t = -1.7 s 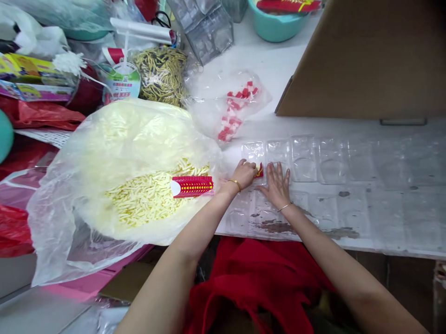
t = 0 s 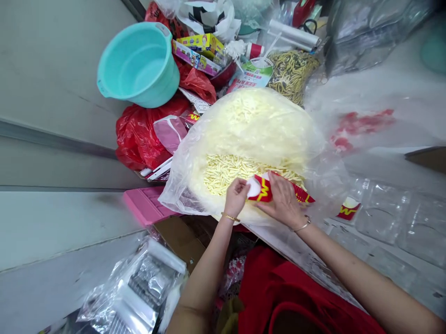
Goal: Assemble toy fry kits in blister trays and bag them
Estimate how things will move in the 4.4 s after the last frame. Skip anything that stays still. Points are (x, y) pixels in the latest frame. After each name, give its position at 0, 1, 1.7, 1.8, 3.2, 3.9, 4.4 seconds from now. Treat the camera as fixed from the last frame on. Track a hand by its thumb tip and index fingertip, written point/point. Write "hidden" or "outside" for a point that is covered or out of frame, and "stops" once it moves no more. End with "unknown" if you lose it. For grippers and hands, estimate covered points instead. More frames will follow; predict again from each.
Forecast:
red toy fry carton: (259, 188) (268, 199) (264, 202) (265, 202) (265, 201) (269, 209) (268, 204)
left hand: (249, 185)/(247, 186) (230, 177)/(229, 176) (256, 200)/(259, 201) (260, 204)/(261, 200) (233, 181)/(232, 181) (266, 206)/(269, 210) (240, 190)/(234, 192)
right hand: (259, 200)/(269, 174) (262, 209)/(272, 185) (261, 209)/(261, 188) (262, 210)/(263, 189) (261, 210)/(267, 188) (265, 214)/(265, 194) (265, 213)/(271, 191)

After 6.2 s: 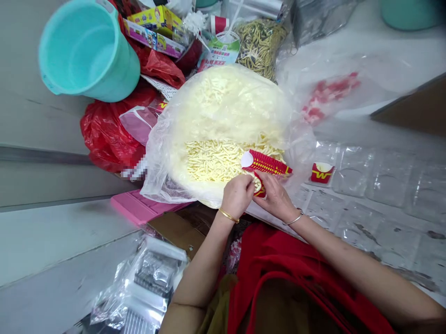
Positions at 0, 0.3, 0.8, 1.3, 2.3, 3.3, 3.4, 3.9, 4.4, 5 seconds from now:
red toy fry carton: (257, 185) (264, 182) (324, 178) (390, 194) (362, 174) (351, 181) stops
red toy fry carton: hidden hidden hidden hidden hidden (243, 160) (234, 161) (244, 178) (268, 109) (259, 104)
left hand: (254, 184)/(254, 188) (247, 179)/(249, 180) (324, 202)/(327, 180) (389, 210)/(386, 208) (361, 177)/(360, 176) (233, 162)/(232, 164) (227, 164)/(226, 167) (200, 127)/(198, 119) (225, 128)/(215, 110) (224, 120)/(221, 118)
right hand: (254, 195)/(255, 173) (259, 193)/(269, 169) (314, 189)/(330, 166) (379, 201)/(394, 185) (354, 185)/(354, 174) (251, 171)/(256, 151) (249, 171)/(256, 147) (241, 185)/(246, 163) (253, 116)/(264, 102) (244, 114)/(256, 101)

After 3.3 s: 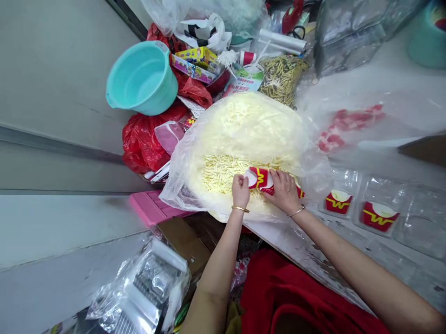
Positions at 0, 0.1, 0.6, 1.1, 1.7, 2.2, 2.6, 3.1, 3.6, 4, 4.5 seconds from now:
red toy fry carton: (256, 177) (248, 177) (256, 196) (286, 134) (278, 130) (266, 172) (258, 199) (247, 194) (251, 197) (254, 200) (259, 200)
left hand: (246, 178)/(246, 180) (241, 179)/(240, 182) (221, 143)/(220, 135) (243, 145)/(236, 128) (243, 139)/(240, 136) (235, 189)/(236, 181) (224, 177)/(225, 174) (245, 199)/(246, 184) (244, 194)/(245, 187) (249, 198)/(252, 194) (229, 192)/(234, 182)
right hand: (264, 190)/(271, 170) (262, 189)/(271, 167) (252, 202)/(259, 181) (271, 139)/(283, 127) (263, 137)/(275, 127) unknown

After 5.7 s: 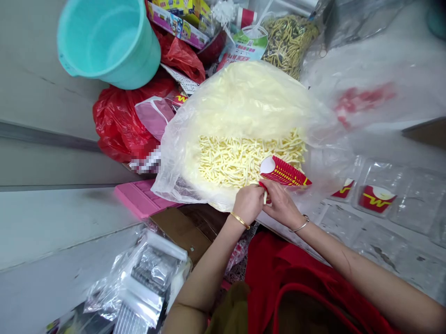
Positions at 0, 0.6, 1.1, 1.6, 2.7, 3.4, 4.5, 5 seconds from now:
red toy fry carton: (265, 193) (271, 185) (263, 185) (268, 187) (317, 199) (426, 227) (425, 209) (413, 212)
left hand: (261, 193)/(264, 198) (245, 173)/(242, 178) (263, 185)/(261, 184) (243, 168)/(244, 164) (334, 213)/(340, 206) outside outside (266, 166)/(263, 165)
right hand: (261, 200)/(260, 181) (269, 195)/(277, 172) (261, 193)/(266, 171) (266, 195)/(274, 173) (325, 212)/(339, 188) outside (424, 221)/outside (281, 188)/(285, 167)

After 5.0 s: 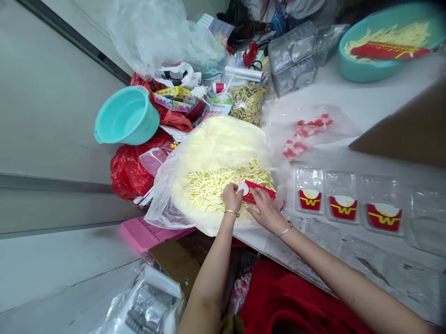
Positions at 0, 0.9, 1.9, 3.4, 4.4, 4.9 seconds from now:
red toy fry carton: (245, 190) (239, 213) (232, 205) (236, 208) (242, 204) (238, 202)
left hand: (241, 190)/(238, 189) (208, 205)/(216, 196) (209, 195)/(211, 198) (228, 210)/(228, 204) (224, 190)/(221, 196) (213, 196)/(211, 202)
right hand: (249, 207)/(249, 190) (237, 222)/(240, 200) (229, 215)/(233, 195) (235, 216)/(235, 197) (240, 213)/(244, 192) (236, 211)/(238, 191)

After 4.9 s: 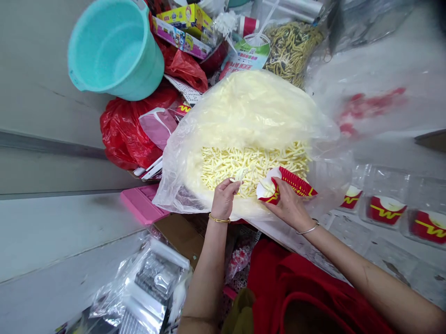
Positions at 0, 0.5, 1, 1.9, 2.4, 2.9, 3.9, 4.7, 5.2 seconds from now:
red toy fry carton: (268, 191) (269, 194) (270, 192) (271, 193) (267, 196) (274, 197) (410, 223) outside outside
left hand: (241, 182)/(236, 189) (265, 190)/(264, 195) (246, 178)/(242, 176) (236, 177)/(232, 178) (243, 186)/(241, 188) (279, 205)/(282, 208) (412, 241)/(422, 229) outside outside
right hand: (264, 201)/(271, 178) (266, 202)/(267, 181) (267, 203)/(276, 180) (267, 204)/(276, 181) (265, 206)/(270, 184) (274, 204)/(275, 186) (400, 236)/(415, 215) outside outside

